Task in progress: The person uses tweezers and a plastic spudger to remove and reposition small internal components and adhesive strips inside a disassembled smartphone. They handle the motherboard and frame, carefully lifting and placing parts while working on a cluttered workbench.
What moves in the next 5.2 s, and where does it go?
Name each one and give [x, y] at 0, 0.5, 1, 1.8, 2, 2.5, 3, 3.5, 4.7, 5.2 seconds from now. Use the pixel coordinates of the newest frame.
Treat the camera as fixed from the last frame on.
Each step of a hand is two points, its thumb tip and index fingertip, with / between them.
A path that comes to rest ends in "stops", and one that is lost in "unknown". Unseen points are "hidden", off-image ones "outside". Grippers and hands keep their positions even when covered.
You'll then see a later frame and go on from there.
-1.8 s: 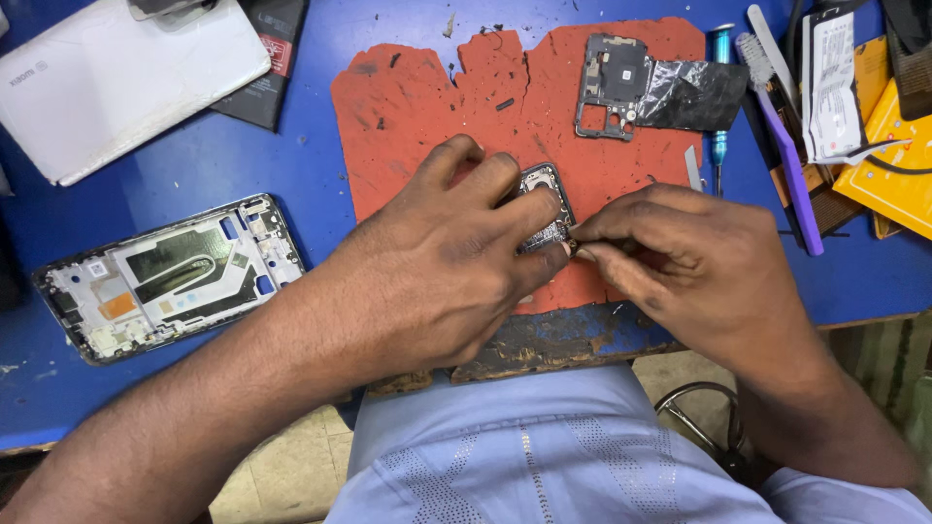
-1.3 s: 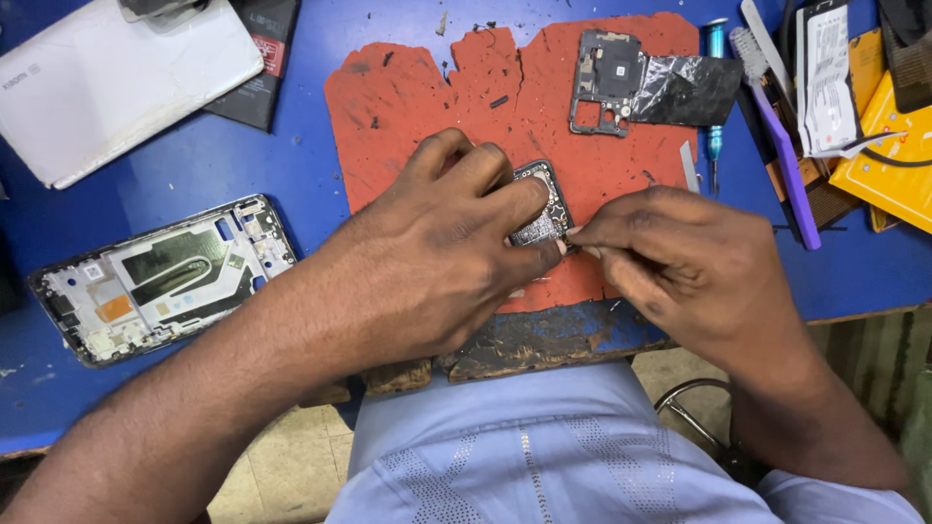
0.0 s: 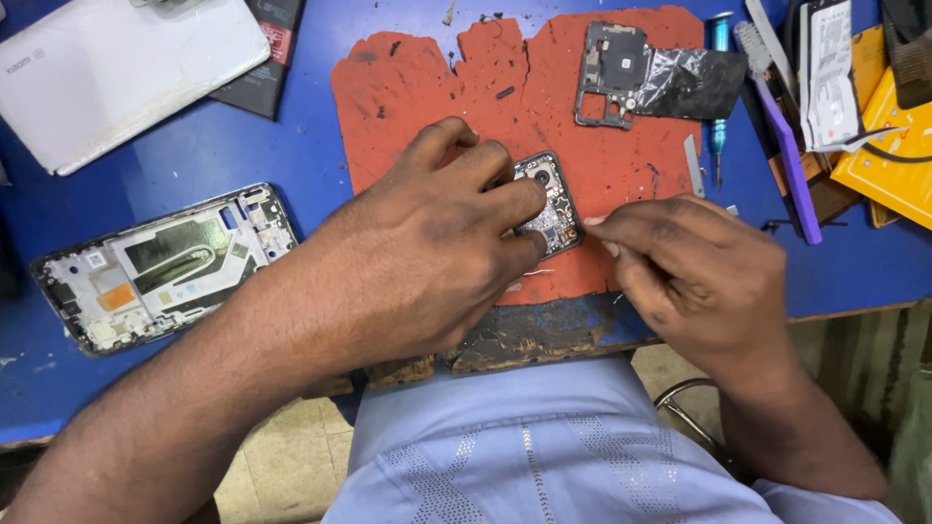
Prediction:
phone middle frame: [165, 269] [165, 269] [165, 269] [165, 269] [190, 288] outside [312, 226] [356, 227] [440, 273] [498, 433]
left hand: [507, 283]/[509, 258] [506, 286]/[524, 259] [522, 282]/[509, 262] [242, 317]/[158, 248] [255, 329]/[136, 242] outside/[114, 267] [244, 259]/[414, 217] [297, 263]/[458, 234] [535, 387]/[479, 365] [508, 492]/[519, 337]
right hand: [621, 239]/[603, 215] [602, 262]/[581, 229] [573, 250]/[584, 237] [560, 235]/[573, 241] [574, 243]/[588, 239] [603, 246]/[615, 252] [488, 342]/[507, 341] [466, 329]/[460, 331] [598, 310]/[608, 284] [741, 167]/[740, 155]

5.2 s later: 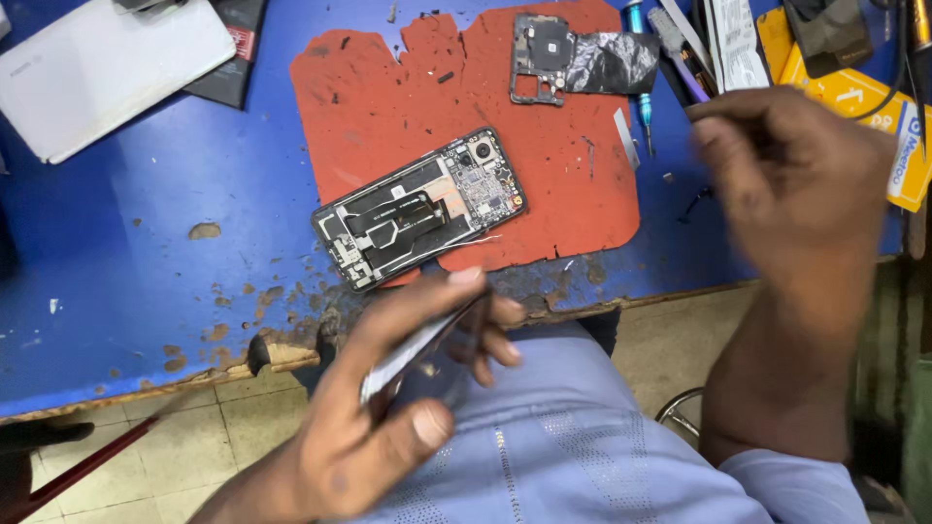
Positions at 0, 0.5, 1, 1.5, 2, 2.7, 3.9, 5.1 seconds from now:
phone middle frame: [422, 346] [469, 347] [421, 330] [495, 337] [487, 315] [493, 309] stops
long metal tweezers: [687, 32] [687, 32] [737, 100] [715, 93] [796, 71] [617, 268] [613, 269] [612, 279]
yellow flat box: [866, 124] [866, 124] [900, 103] [882, 109] [795, 128] stops
white labelled plastic pouch: [735, 44] [735, 44] [787, 45] [759, 35] stops
left hand: [453, 421]/[469, 279] [443, 294]/[488, 220] [368, 283]/[411, 190] [475, 287]/[510, 206] [486, 253]/[504, 208] [493, 244]/[507, 210] [492, 251]/[503, 213] [495, 257]/[503, 214]
right hand: [708, 118]/[707, 106] [760, 121]/[738, 93] [795, 144]/[795, 96] [748, 144]/[753, 102] [829, 119]/[788, 110] [555, 257]/[596, 243] [546, 262]/[564, 242] [542, 270]/[550, 245]

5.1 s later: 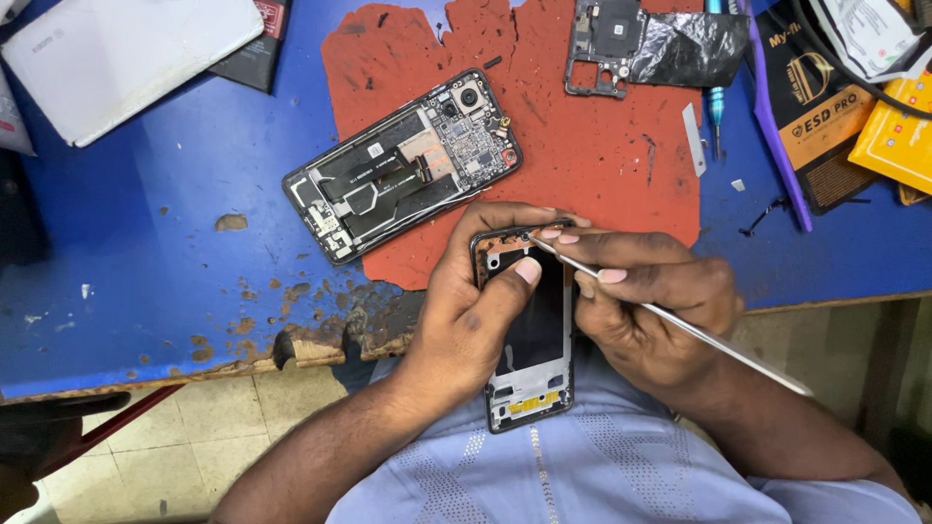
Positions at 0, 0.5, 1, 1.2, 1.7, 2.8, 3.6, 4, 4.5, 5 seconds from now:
phone middle frame: [527, 329] [527, 330] [497, 356] [500, 398] [523, 368] [509, 381] [505, 390] [502, 391] stops
long metal tweezers: [666, 314] [658, 317] [792, 229] [790, 236] [768, 255] [632, 390] [653, 371] [671, 332] [673, 335] [665, 334]
left hand: [531, 267]/[542, 221] [529, 266]/[541, 222] [446, 284]/[546, 243] [509, 384]/[552, 267] [546, 332]/[532, 246] [525, 307]/[520, 263] [515, 314]/[516, 270] [515, 315]/[514, 255] [513, 319]/[512, 252] [513, 323]/[512, 252]
right hand: [581, 284]/[593, 263] [574, 283]/[589, 261] [741, 236]/[771, 212] [712, 240]/[755, 234] [697, 273]/[728, 251] [542, 324]/[558, 320] [582, 350]/[586, 328] [572, 308]/[611, 295] [572, 310]/[604, 291] [565, 329]/[566, 311]

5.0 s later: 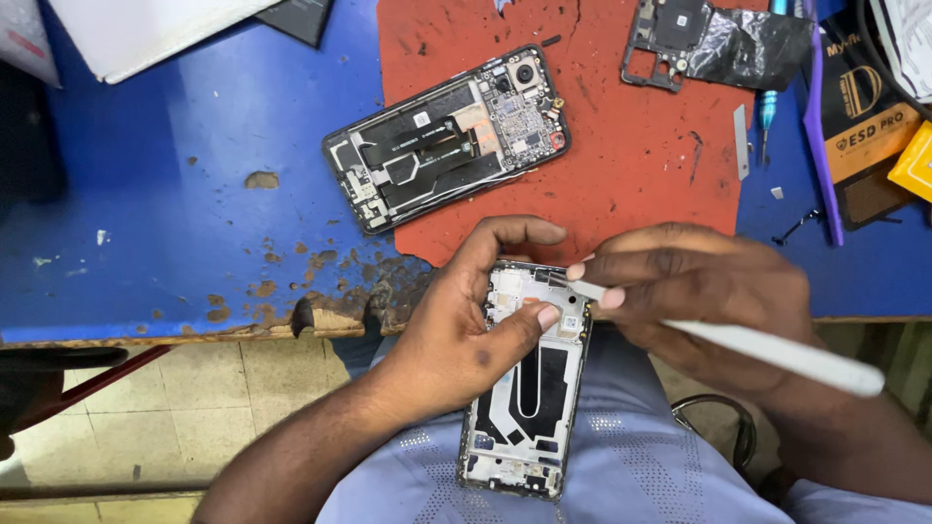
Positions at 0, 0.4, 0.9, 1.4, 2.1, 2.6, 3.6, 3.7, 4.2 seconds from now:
phone middle frame: [527, 380] [528, 383] [529, 384] [530, 387] [530, 389] [541, 377] [539, 368] [539, 364] [543, 357]
long metal tweezers: [717, 333] [729, 286] [727, 298] [727, 303] [725, 284] [839, 246] [668, 159] stops
small flat metal blade: [741, 141] [741, 141] [741, 141] [741, 141] [741, 141] [741, 141] [763, 143] [803, 151] [599, 262]
left hand: [551, 309]/[555, 237] [551, 311]/[561, 259] [551, 312]/[559, 271] [547, 314]/[558, 274] [550, 314]/[558, 270] [559, 308]/[562, 253] [553, 304]/[558, 238] [554, 300]/[558, 242] [555, 295]/[558, 233]
right hand: [608, 320]/[613, 301] [637, 298]/[649, 272] [628, 302]/[638, 282] [632, 301]/[654, 285] [635, 285]/[673, 263] [726, 245]/[803, 193] [778, 155]/[805, 151] [783, 166]/[812, 177] [599, 267]/[607, 240]

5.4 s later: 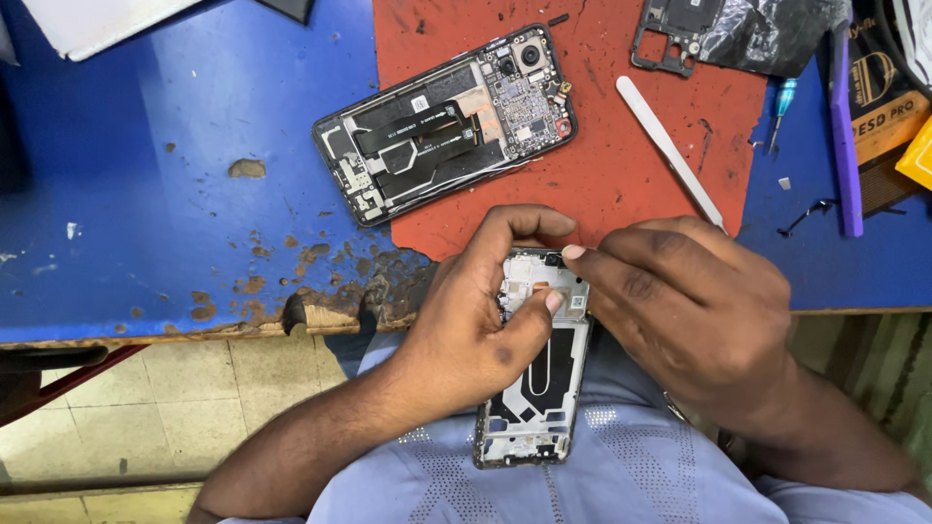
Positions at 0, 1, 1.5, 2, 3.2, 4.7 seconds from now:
long metal tweezers: [671, 154] [671, 154] [671, 154] [671, 154] [671, 154] [739, 282]
small flat metal blade: hidden [594, 270] [600, 275] [606, 281] hidden [738, 127]
left hand: [547, 299]/[559, 229] [545, 305]/[564, 255] [552, 288]/[555, 259] [558, 294]/[553, 272] [549, 300]/[558, 260] [548, 295]/[555, 252]
right hand: [582, 284]/[579, 243] [592, 278]/[587, 250] [571, 288]/[574, 258] [572, 296]/[571, 262] [624, 243]/[628, 223] [682, 275]/[730, 267]

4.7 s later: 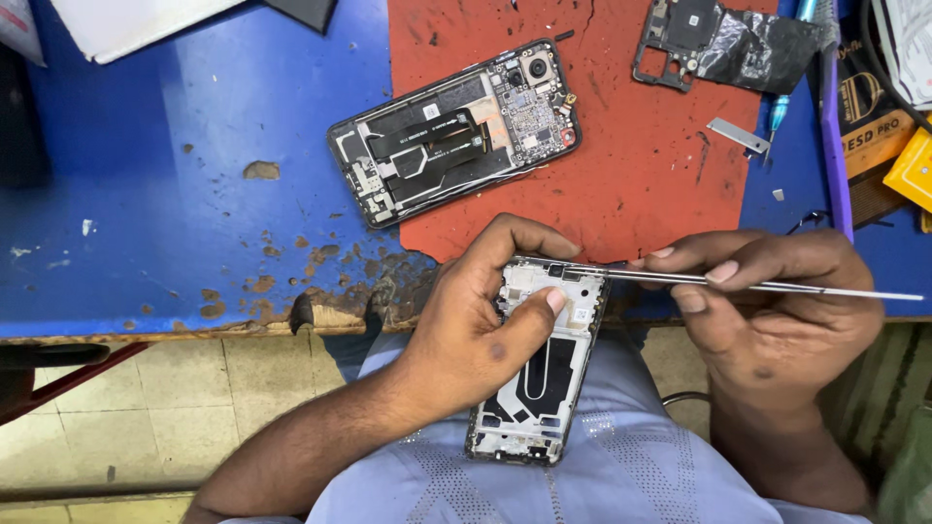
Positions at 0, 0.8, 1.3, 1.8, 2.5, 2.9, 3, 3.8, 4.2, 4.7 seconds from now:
long metal tweezers: [743, 284] [745, 293] [744, 298] [746, 302] [747, 311] [746, 304] [744, 305] [746, 271] [739, 274] [737, 276]
left hand: [556, 296]/[563, 253] [558, 294]/[564, 247] [556, 292]/[546, 264] [556, 294]/[548, 275] [553, 292]/[545, 273] [555, 293]/[547, 274] [556, 292]/[548, 274] [557, 291]/[548, 255] stops
right hand: [687, 277]/[734, 270] [693, 281]/[739, 269] [689, 287]/[730, 273] [688, 287]/[729, 274] [684, 297]/[726, 283] [683, 290]/[726, 273] [681, 289]/[725, 272] [697, 266]/[745, 265] [686, 269]/[742, 258] [684, 269]/[736, 263]

